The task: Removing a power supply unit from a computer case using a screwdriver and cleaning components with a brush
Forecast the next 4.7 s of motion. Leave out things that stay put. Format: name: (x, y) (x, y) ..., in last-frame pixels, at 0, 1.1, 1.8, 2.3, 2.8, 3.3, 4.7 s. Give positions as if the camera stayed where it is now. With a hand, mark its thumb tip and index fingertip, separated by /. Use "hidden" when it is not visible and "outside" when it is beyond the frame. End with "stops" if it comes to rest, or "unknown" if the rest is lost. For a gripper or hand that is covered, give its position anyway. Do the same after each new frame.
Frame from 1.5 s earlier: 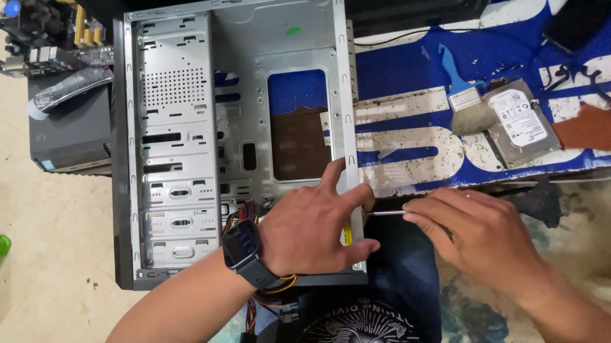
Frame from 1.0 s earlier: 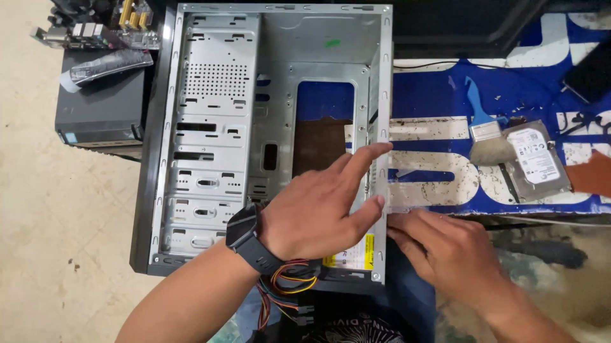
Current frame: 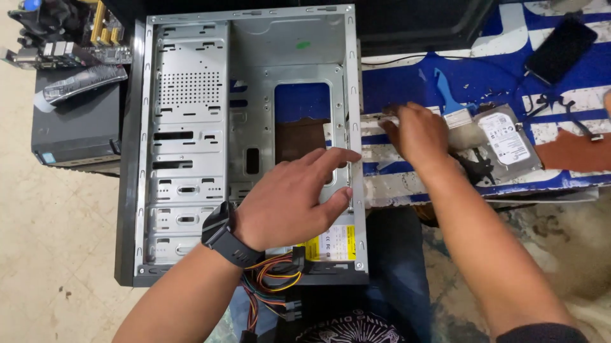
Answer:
small translucent plastic scrap: (387, 164) (387, 164) (391, 165) (407, 173) (407, 173) (407, 173) (508, 92)
left hand: (347, 192)/(356, 160) (358, 195)/(362, 161) (361, 198)/(363, 164) (362, 201)/(367, 164) (360, 202)/(367, 167) (361, 205)/(367, 167) (364, 211)/(372, 172)
right hand: (381, 122)/(387, 111) (427, 148)/(430, 147) (400, 171)/(394, 157) (430, 167)/(429, 157) (399, 169)/(399, 162) (429, 167)/(429, 161) (511, 106)/(515, 94)

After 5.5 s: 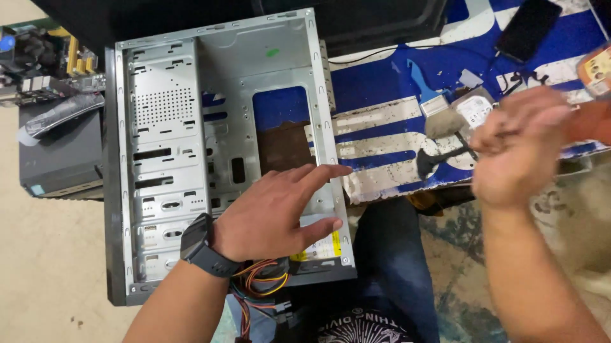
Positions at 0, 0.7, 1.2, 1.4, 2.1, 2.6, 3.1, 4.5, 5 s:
black-handled screwdriver: (453, 154) (421, 225) (382, 213) (384, 213) (383, 205) (389, 203) (385, 204) hidden hidden
left hand: (341, 223)/(348, 172) (352, 254)/(363, 193) (345, 238)/(363, 193) (347, 238)/(361, 194) (326, 238)/(353, 195) (330, 240)/(353, 191) (331, 240)/(352, 191) (306, 240)/(327, 189) outside
right hand: (559, 114)/(514, 124) (485, 251)/(428, 222) (421, 221)/(384, 207) (417, 226)/(386, 207) (429, 217)/(384, 199) (404, 209)/(393, 199) (395, 212)/(387, 200) unknown

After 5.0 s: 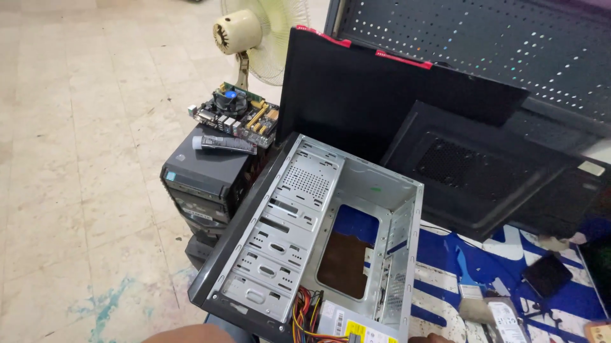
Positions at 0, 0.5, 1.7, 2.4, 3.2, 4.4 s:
black-handled screwdriver: hidden hidden hidden (408, 332) hidden outside
left hand: outside (403, 332)/(404, 311) (417, 314)/(404, 297) (416, 311)/(403, 293) (413, 312)/(404, 291) outside/(412, 332)

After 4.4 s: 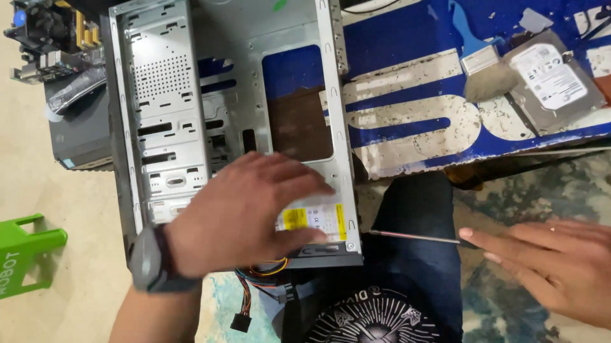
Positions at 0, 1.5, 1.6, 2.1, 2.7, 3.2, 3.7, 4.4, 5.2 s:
black-handled screwdriver: (453, 242) (459, 252) (461, 252) (467, 238) (479, 213) (488, 206) (472, 212) (440, 227) (447, 230)
left hand: (330, 243)/(336, 199) (377, 244)/(364, 232) (377, 245)/(364, 233) (378, 249)/(359, 240) (372, 250)/(354, 241) (353, 246)/(354, 248) (358, 252)/(353, 241) (368, 261)/(361, 244) (370, 253)/(362, 232)
right hand: (500, 263)/(463, 229) (510, 278)/(466, 241) (509, 280)/(468, 243) (496, 241)/(473, 245) (500, 224)/(485, 191) (509, 223)/(524, 210) (488, 229)/(489, 202) (455, 233)/(456, 242) (458, 242)/(438, 222)

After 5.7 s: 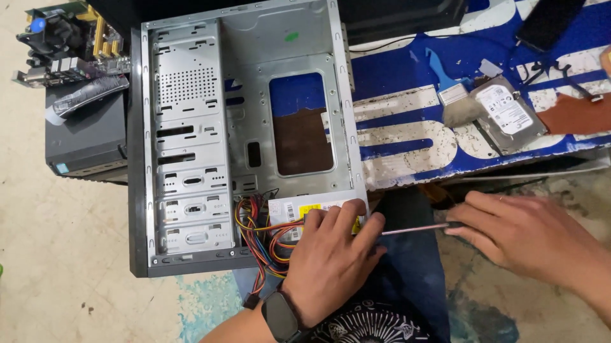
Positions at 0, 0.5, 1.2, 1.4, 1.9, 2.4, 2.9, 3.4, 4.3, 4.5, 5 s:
black-handled screwdriver: (444, 226) (445, 222) (441, 224) (441, 225) (438, 225) (432, 225) (424, 228) (411, 229) (384, 231) (393, 216) (413, 182)
left hand: (381, 250)/(376, 220) (380, 247)/(374, 221) (381, 244)/(374, 226) (382, 245)/(374, 227) (384, 246)/(378, 220) (385, 245)/(380, 221) (385, 244)/(379, 219) (384, 245)/(380, 217) (382, 246)/(393, 196) stops
right hand: (456, 237)/(452, 218) (464, 235)/(451, 211) (462, 237)/(442, 212) (463, 233)/(451, 216) (453, 235)/(445, 218) (430, 237)/(426, 216) (433, 228)/(430, 225) (418, 234)/(417, 228) (388, 231)/(380, 220) (466, 138)/(465, 136) (517, 45)/(524, 53)

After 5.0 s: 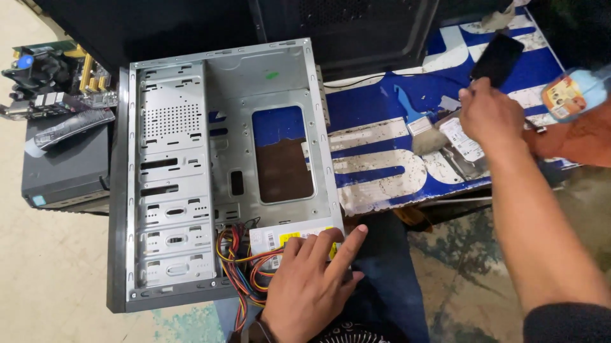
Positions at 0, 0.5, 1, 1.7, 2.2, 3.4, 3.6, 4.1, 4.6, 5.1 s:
black-handled screwdriver: (382, 209) (398, 180) (406, 229) (396, 258) (398, 259) (395, 247) (393, 246) (390, 245) stops
left hand: (358, 277)/(363, 226) (362, 270)/(366, 226) (345, 284)/(332, 221) (327, 283)/(315, 217) (325, 282)/(314, 217) (326, 289)/(308, 217) (325, 291)/(304, 217) (325, 287)/(300, 218) (324, 288)/(294, 220) (324, 288)/(293, 220)
right hand: (465, 88)/(473, 94) (398, 166)/(389, 170) (433, 246)/(415, 227) (422, 267)/(399, 252) (423, 268)/(398, 255) (400, 258)/(395, 247) (399, 255)/(391, 253) (398, 255)/(394, 246) (395, 254)/(392, 248) (388, 257)/(389, 252)

